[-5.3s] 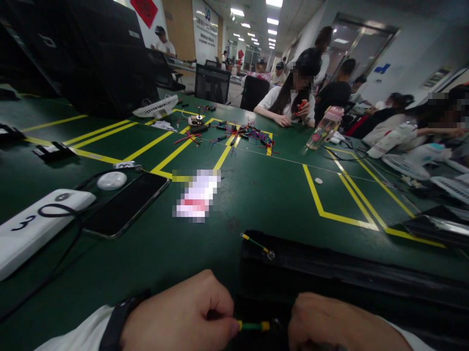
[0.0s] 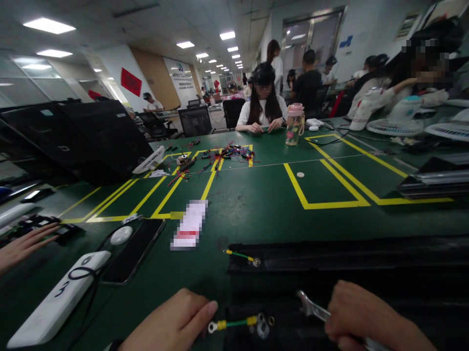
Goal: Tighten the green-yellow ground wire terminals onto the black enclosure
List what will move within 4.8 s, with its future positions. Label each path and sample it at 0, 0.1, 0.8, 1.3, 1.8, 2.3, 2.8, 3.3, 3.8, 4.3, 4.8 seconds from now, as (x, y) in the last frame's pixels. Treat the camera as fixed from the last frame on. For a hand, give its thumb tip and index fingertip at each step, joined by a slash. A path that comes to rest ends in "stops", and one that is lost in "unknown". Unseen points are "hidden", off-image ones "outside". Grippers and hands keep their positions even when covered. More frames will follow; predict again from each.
silver open-end wrench: (341, 326) (347, 321) (279, 256) (283, 259) (276, 249) (274, 244) (283, 268) (275, 249) (281, 264) (277, 252) (281, 263)
left hand: (214, 301)/(206, 327) (214, 287)/(208, 311) (228, 257)/(226, 267) (234, 265)/(231, 265) (234, 266)/(235, 262) (234, 268)/(231, 264) (234, 263)/(230, 269) stops
right hand: (312, 305)/(313, 301) (316, 293)/(317, 294) (271, 260)/(275, 260) (273, 263)/(278, 265) (268, 255)/(269, 258) (267, 255)/(268, 252) (281, 270)/(281, 269) (271, 257)/(270, 255) (279, 267)/(280, 266) (272, 260)/(272, 257) (281, 266)/(280, 263)

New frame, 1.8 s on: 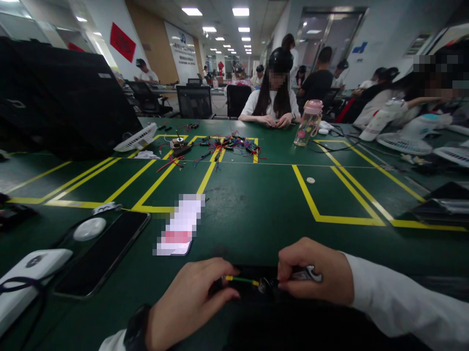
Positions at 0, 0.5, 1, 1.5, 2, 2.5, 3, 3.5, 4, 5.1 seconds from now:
silver open-end wrench: (295, 278) (293, 271) (303, 303) (295, 279) (302, 301) (296, 282) (301, 298) (295, 285) (302, 285) (295, 270)
left hand: (236, 289)/(236, 283) (236, 292)/(233, 285) (237, 284)/(230, 292) stops
right hand: (285, 285)/(285, 288) (284, 284)/(286, 281) (299, 305)/(302, 307) (288, 287)/(288, 286) (297, 302)/(303, 305) (289, 292)/(291, 290) (300, 300)/(303, 300) (291, 292)/(293, 292) (296, 287)/(300, 285) (287, 282)/(293, 276)

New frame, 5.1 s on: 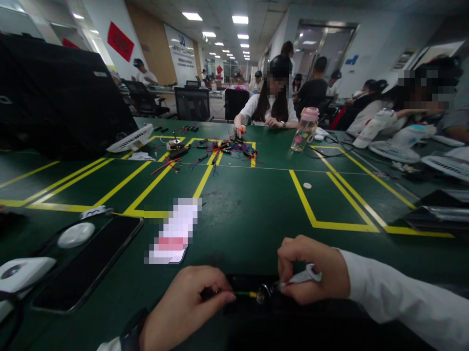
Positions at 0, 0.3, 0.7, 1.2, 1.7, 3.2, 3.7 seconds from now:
silver open-end wrench: (295, 280) (300, 309) (298, 305) (292, 280) (301, 306) (306, 313) (299, 302)
left hand: (233, 293)/(226, 303) (232, 294)/(226, 303) (233, 294)/(227, 303) (232, 294)/(226, 303) (232, 294)/(226, 303) (233, 294)/(227, 303) (232, 292)/(231, 292)
right hand: (286, 292)/(292, 287) (293, 310)/(302, 309) (292, 311)/(302, 309) (283, 293)/(287, 288) (292, 309)/(302, 308) (298, 312)/(306, 317) (293, 310)/(296, 308)

